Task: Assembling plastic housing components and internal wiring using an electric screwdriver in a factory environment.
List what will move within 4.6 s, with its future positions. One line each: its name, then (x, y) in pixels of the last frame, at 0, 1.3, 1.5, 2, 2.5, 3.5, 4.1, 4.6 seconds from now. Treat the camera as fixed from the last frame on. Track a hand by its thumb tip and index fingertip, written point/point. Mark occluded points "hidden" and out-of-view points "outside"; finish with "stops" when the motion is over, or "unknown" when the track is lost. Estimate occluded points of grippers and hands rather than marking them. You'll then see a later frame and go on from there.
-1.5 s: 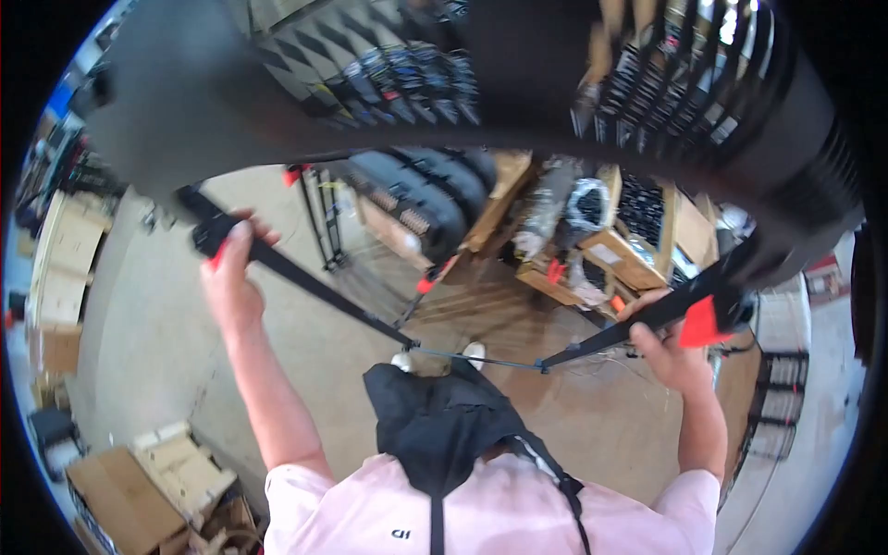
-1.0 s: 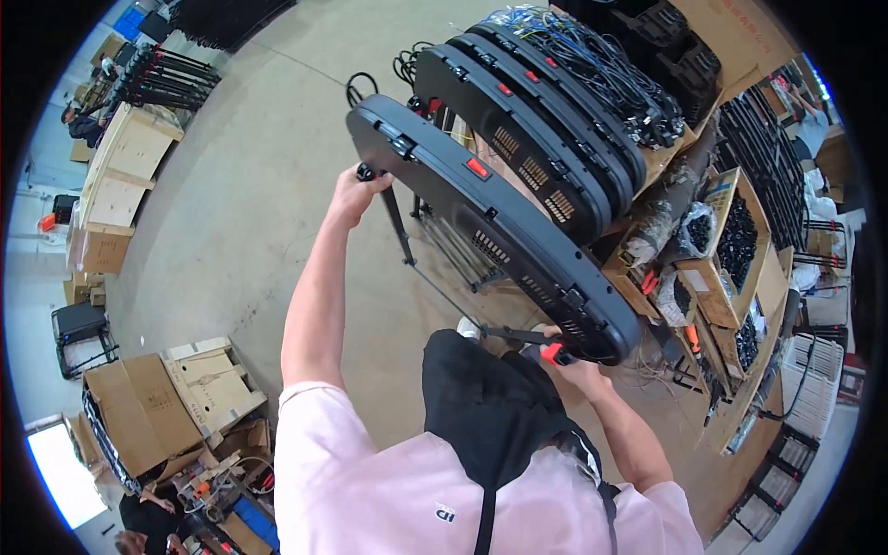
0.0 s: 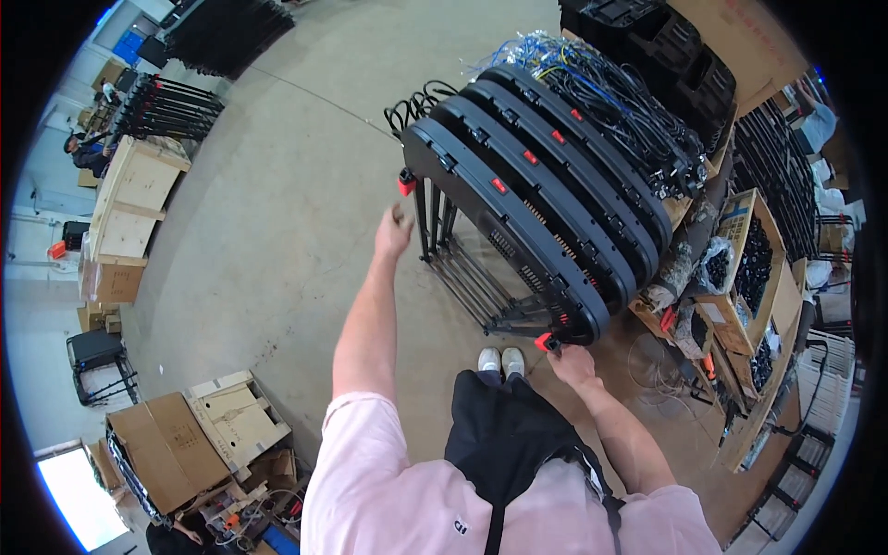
black frame with plastic console housing: (497, 236) (530, 251) stops
black metal frame with red clips: hidden (808, 411) (808, 411) (808, 411) (808, 411) (803, 415) hidden (820, 361)
left hand: (412, 217)/(398, 204) (379, 295)/(386, 290) (415, 324)/(411, 321) (607, 420)/(606, 416) (690, 412)/(688, 416) (807, 415)/(803, 423) unknown
right hand: (547, 354)/(557, 355) (495, 380)/(499, 380) (506, 430)/(507, 427) (542, 515)/(540, 511) (598, 501)/(594, 497) (662, 493)/(660, 490) (735, 501)/(734, 485) (764, 454)/(763, 452)

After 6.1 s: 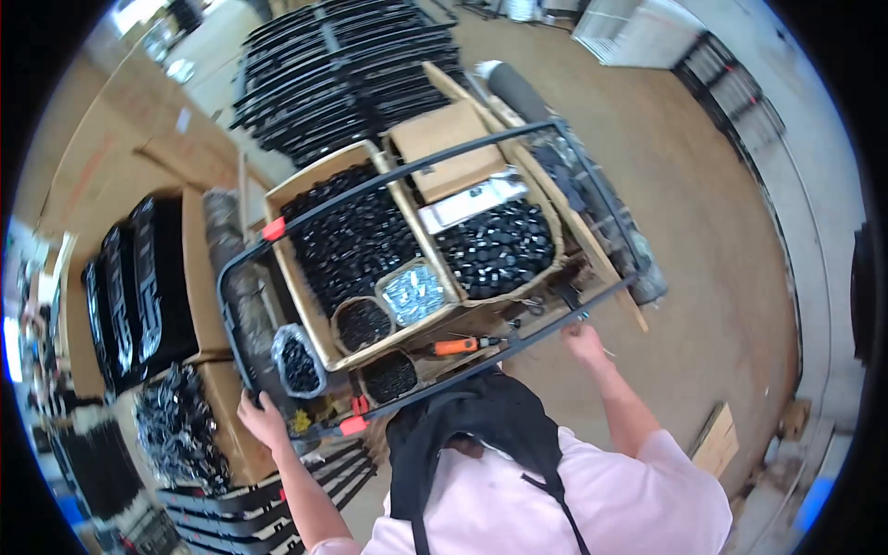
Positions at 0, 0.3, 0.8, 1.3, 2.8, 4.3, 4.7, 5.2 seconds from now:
black metal frame with red clips: (423, 271) (457, 258) stops
black pneumatic drill with hose: (570, 298) (570, 298) (586, 316) (687, 278) (687, 280) (572, 93) (570, 97) (564, 85)
left hand: (256, 399)/(242, 396) (319, 358)/(318, 349) (508, 289)/(510, 285) (692, 252)/(690, 260) (696, 260)/(691, 268) (575, 72)/(573, 80) (575, 75)/(572, 83) (558, 73)/(537, 79)
right hand: (555, 342)/(560, 333) (560, 301)/(573, 290) (586, 330)/(592, 327) (681, 296)/(679, 308) (675, 295)/(675, 299) (575, 99)/(573, 104) (570, 106)/(570, 115) (564, 105)/(567, 110)

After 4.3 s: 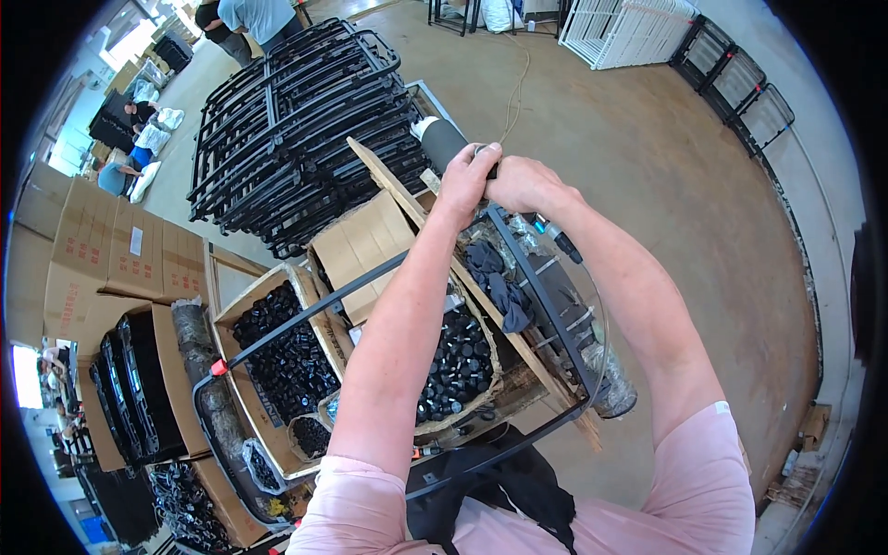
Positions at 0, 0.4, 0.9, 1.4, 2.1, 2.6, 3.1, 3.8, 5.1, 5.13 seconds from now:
black pneumatic drill with hose: (497, 178) (495, 182) (487, 164) (339, 361) (269, 420) (267, 414) (265, 406) (263, 405) (273, 404) (273, 404)
left hand: (497, 145)/(501, 152) (497, 151)/(500, 156) (469, 156)/(454, 160) (307, 341)/(351, 348) (253, 404)/(267, 410) (253, 399)/(267, 407) (252, 392)/(262, 399) (256, 389)/(253, 397) (266, 392)/(262, 401) (266, 392)/(262, 400)
right hand: (496, 191)/(502, 191) (493, 199)/(499, 207) (489, 195)/(495, 200) (355, 387)/(352, 350) (283, 437)/(261, 408) (281, 432)/(264, 402) (282, 425)/(263, 393) (280, 420)/(262, 403) (291, 425)/(278, 397) (291, 425)/(278, 396)

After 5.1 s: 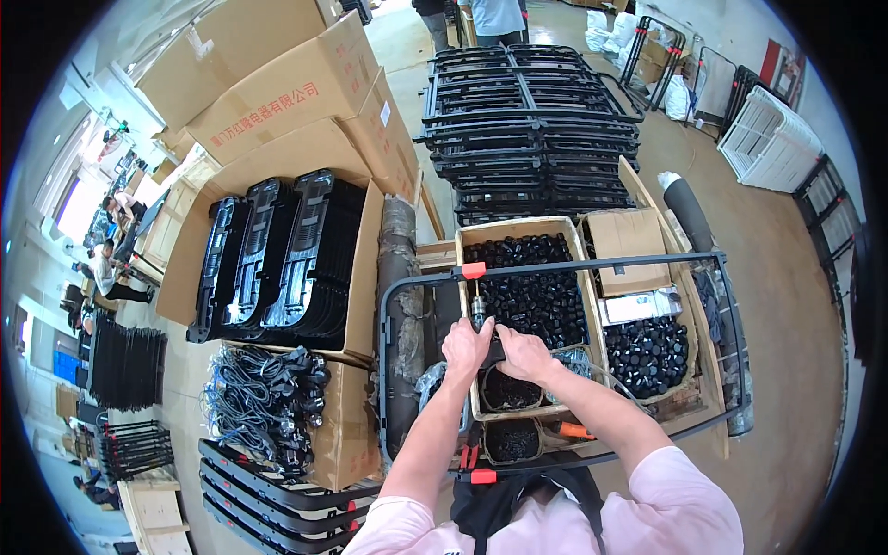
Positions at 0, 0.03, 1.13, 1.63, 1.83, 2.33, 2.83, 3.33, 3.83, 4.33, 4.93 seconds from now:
black pneumatic drill with hose: (487, 337) (487, 337) (485, 327) (488, 327) (488, 329) (497, 344) (525, 438) (505, 520) (480, 511) (479, 505) (480, 492)
left hand: (491, 321)/(469, 330) (491, 321)/(469, 330) (492, 310)/(468, 314) (496, 315)/(473, 318) (495, 316)/(473, 320) (502, 329)/(481, 333) (535, 436)/(519, 435) (511, 519)/(505, 519) (484, 502)/(481, 503) (482, 498)/(477, 501) (486, 486)/(474, 477)
right hand: (500, 365)/(503, 331) (500, 365)/(503, 331) (500, 354)/(497, 322) (502, 357)/(497, 330) (502, 359)/(497, 331) (509, 374)/(504, 345) (541, 471)/(539, 442) (522, 545)/(520, 520) (494, 535)/(493, 507) (489, 530)/(492, 501) (493, 520)/(492, 487)

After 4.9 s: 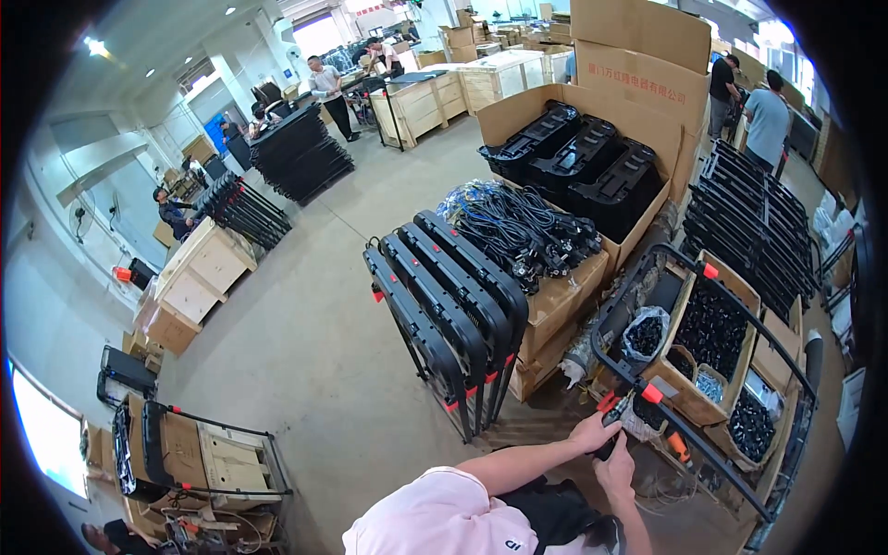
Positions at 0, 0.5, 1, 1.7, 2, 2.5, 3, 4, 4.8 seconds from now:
black pneumatic drill with hose: (608, 429) (614, 423) (608, 431) (609, 448) (613, 449) (619, 442) (622, 439) (616, 435) (626, 491)
left hand: (620, 424)/(605, 418) (624, 420)/(608, 416) (620, 426)/(604, 424) (618, 441)/(603, 444) (621, 443)/(605, 446) (628, 440)/(612, 441) (631, 433)/(613, 431) (623, 432)/(607, 429) (632, 485)/(618, 485)
right hand: (597, 460)/(623, 429) (599, 456)/(616, 430) (595, 462)/(611, 437) (594, 477)/(617, 452) (597, 478)/(620, 453) (602, 475)/(628, 447) (606, 470)/(634, 439) (597, 466)/(615, 447) (610, 516)/(630, 494)

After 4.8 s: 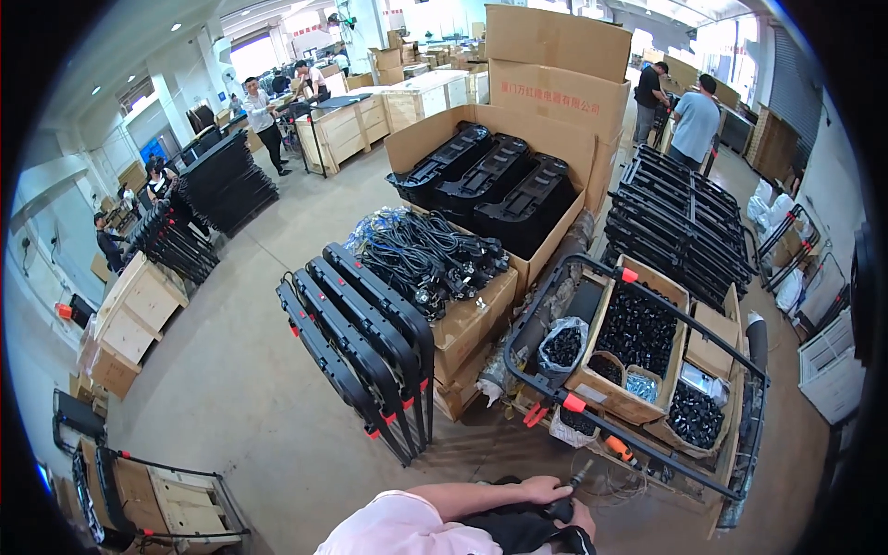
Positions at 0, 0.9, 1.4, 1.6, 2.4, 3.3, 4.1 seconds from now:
black pneumatic drill with hose: (566, 499) (680, 501) (681, 493) (690, 481) stops
black round threaded foot: hidden hidden hidden hidden (703, 413) (755, 372) (758, 376)
black round threaded foot: hidden hidden hidden hidden (710, 442) (711, 520) (735, 510)
left hand: (573, 493)/(559, 494) (686, 469)/(680, 468) (678, 432)/(675, 421) (673, 424)/(669, 414) (703, 415)/(699, 414) (756, 374)/(756, 368) (758, 375)/(762, 374)
right hand: (555, 524)/(573, 501) (664, 514)/(679, 509) (665, 504)/(682, 496) (668, 516)/(666, 518) (703, 447)/(706, 442) (709, 519)/(713, 520) (731, 513)/(739, 508)

